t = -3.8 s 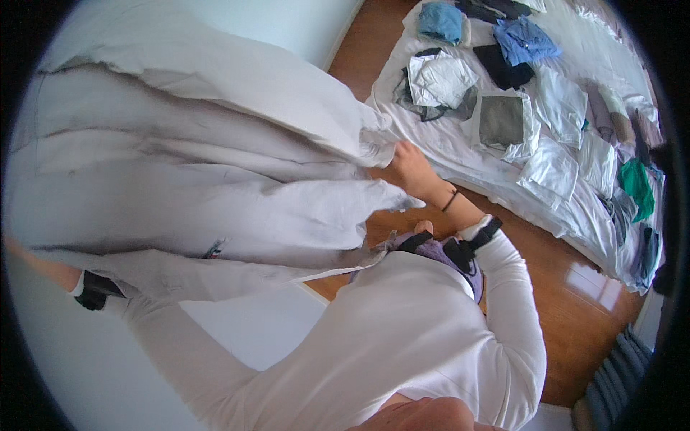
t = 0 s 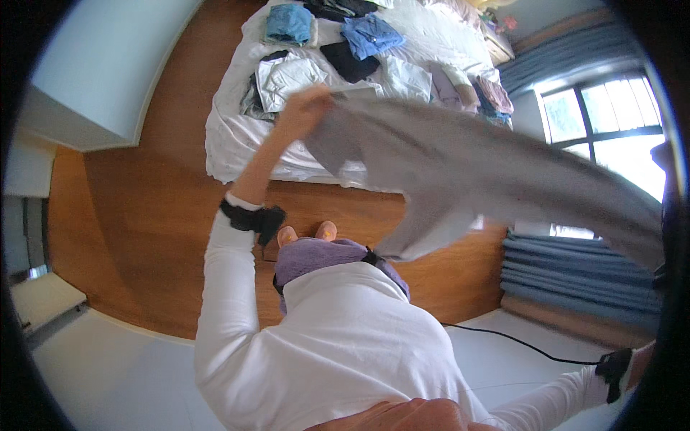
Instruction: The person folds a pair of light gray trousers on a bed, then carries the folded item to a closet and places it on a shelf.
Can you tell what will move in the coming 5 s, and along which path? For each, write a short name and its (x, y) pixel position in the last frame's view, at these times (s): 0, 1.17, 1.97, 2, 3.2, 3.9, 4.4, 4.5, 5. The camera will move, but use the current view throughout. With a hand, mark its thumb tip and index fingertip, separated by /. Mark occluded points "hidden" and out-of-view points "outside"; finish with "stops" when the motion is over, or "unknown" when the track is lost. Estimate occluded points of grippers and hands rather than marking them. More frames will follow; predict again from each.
light gray button-up shirt: (453, 167) (343, 32) (407, 55) (393, 59) (327, 108) (323, 102) (325, 106) (327, 107) (329, 110)
right hand: (660, 258)/(662, 252) (559, 180)/(557, 177) (526, 175)/(527, 170) (517, 177)/(518, 171) (371, 51)/(369, 46) (360, 55)/(359, 45) (364, 49)/(366, 43) (370, 52)/(373, 47) (372, 79)/(372, 82)

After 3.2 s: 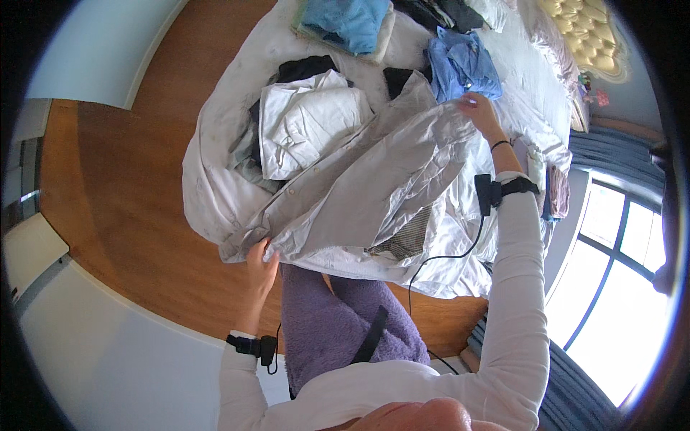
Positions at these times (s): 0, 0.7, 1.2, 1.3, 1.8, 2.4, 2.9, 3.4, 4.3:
light gray button-up shirt: (361, 189) (358, 179) (360, 179) (362, 178) (364, 180) (370, 186) (366, 188) (375, 195) (359, 211)
left hand: (276, 253)/(270, 244) (282, 253)/(272, 239) (386, 249)/(391, 220) (382, 250)/(387, 223) (372, 233)/(369, 227) (390, 248)/(386, 243) (389, 253)/(384, 248) (399, 263)/(396, 253) (248, 270)/(248, 262)
right hand: (458, 106)/(459, 94) (440, 102)/(445, 86) (450, 97)/(456, 89) (456, 104)/(463, 97) (440, 143)/(438, 144) (456, 156)/(450, 155) (455, 165)/(450, 158) (478, 166)/(476, 160) (333, 255)/(351, 230)

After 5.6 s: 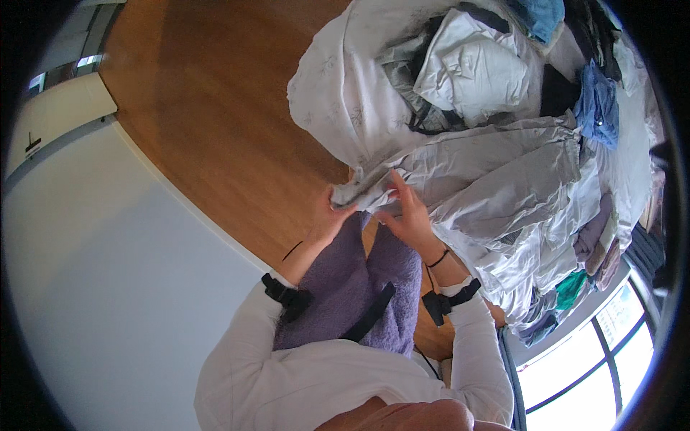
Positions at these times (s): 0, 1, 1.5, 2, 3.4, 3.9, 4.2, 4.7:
left hand: (353, 206)/(348, 188) (366, 213)/(375, 202) (340, 193)/(342, 180) (340, 196)/(341, 188) (323, 187)/(322, 177) (323, 189)/(329, 187) (354, 200)/(341, 188) (339, 189)/(340, 181)
right hand: (379, 218)/(391, 178) (385, 214)/(386, 194) (349, 213)/(353, 185) (368, 173)/(359, 160) (385, 189)/(389, 167) (382, 165)/(382, 160) (377, 162)/(378, 155) (374, 189)/(385, 161)

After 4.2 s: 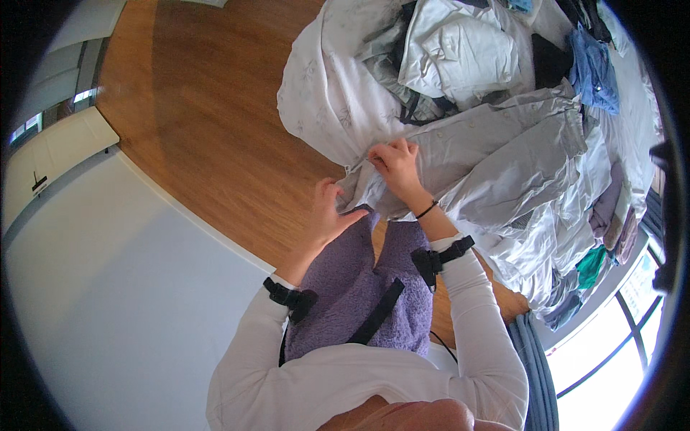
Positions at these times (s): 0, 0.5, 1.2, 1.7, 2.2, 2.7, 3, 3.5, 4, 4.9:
light gray button-up shirt: (474, 159) (472, 161) (491, 162) (516, 167) (510, 153) (515, 194) (509, 192) (503, 187) (504, 179) (505, 173)
left hand: (356, 202)/(341, 192) (339, 193)/(340, 185) (341, 217)/(349, 172) (603, 130)/(583, 104) (465, 122)/(455, 107) (446, 214)/(444, 210) (455, 208)/(463, 192) (479, 237)/(505, 234) (474, 239)/(502, 234) (485, 234)/(512, 224)
right hand: (374, 161)/(373, 154) (375, 189)/(382, 159) (446, 202)/(456, 174) (523, 197)/(494, 176) (483, 204)/(481, 194) (499, 272)/(500, 258) (488, 270)/(495, 254) (473, 283)/(473, 274) (554, 195)/(561, 183) (567, 109)/(562, 103)

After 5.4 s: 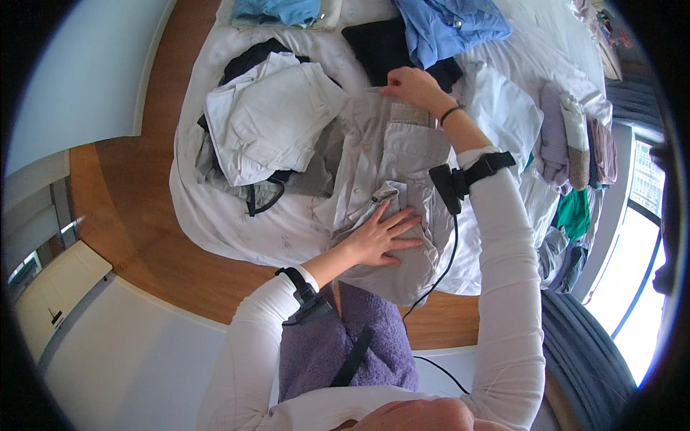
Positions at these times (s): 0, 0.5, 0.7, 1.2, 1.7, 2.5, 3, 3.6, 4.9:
light gray button-up shirt: (390, 189) (396, 189) (396, 192) (399, 209) (403, 188) (395, 211) (392, 232) (397, 209) (397, 204)
left hand: (399, 265)/(422, 242) (393, 261)/(418, 242) (393, 261)/(419, 241) (389, 250)/(413, 230) (347, 215)/(369, 189) (324, 253)/(365, 247) (338, 258)/(362, 251) (337, 239)/(337, 233) (397, 249)/(415, 227)
right hand: (381, 88)/(392, 87) (423, 273)/(408, 262) (414, 299)/(398, 289) (439, 266)/(431, 250) (446, 259)/(452, 215) (427, 269)/(418, 254) (426, 292)/(417, 277) (433, 260)/(431, 254) (439, 231)/(442, 228)

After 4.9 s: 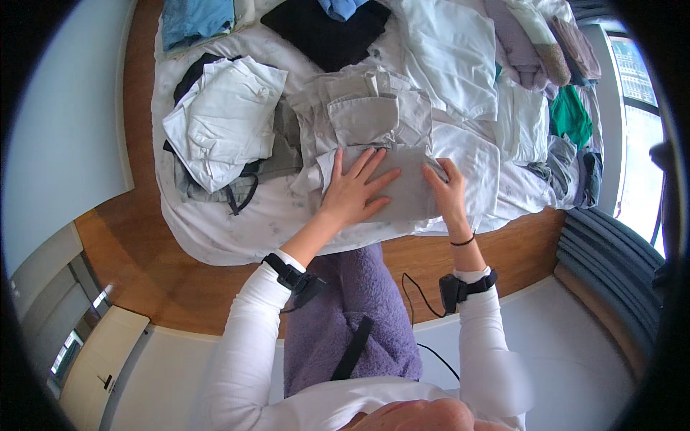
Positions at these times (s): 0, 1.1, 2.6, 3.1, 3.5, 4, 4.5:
light gray button-up shirt: (372, 156) (376, 185) (370, 166) (368, 165) (368, 163) (364, 180) (344, 195)
left hand: (387, 202)/(397, 173) (317, 242)/(338, 213) (308, 196)/(310, 200) (319, 189)/(302, 178) (342, 155)/(324, 127) (296, 198)/(295, 202) (338, 230)/(326, 208)
right hand: (426, 170)/(430, 168) (454, 186)/(448, 190) (442, 174)/(435, 183) (431, 172)/(435, 171) (410, 164)/(435, 150) (416, 200)/(436, 177) (381, 258)/(397, 232)

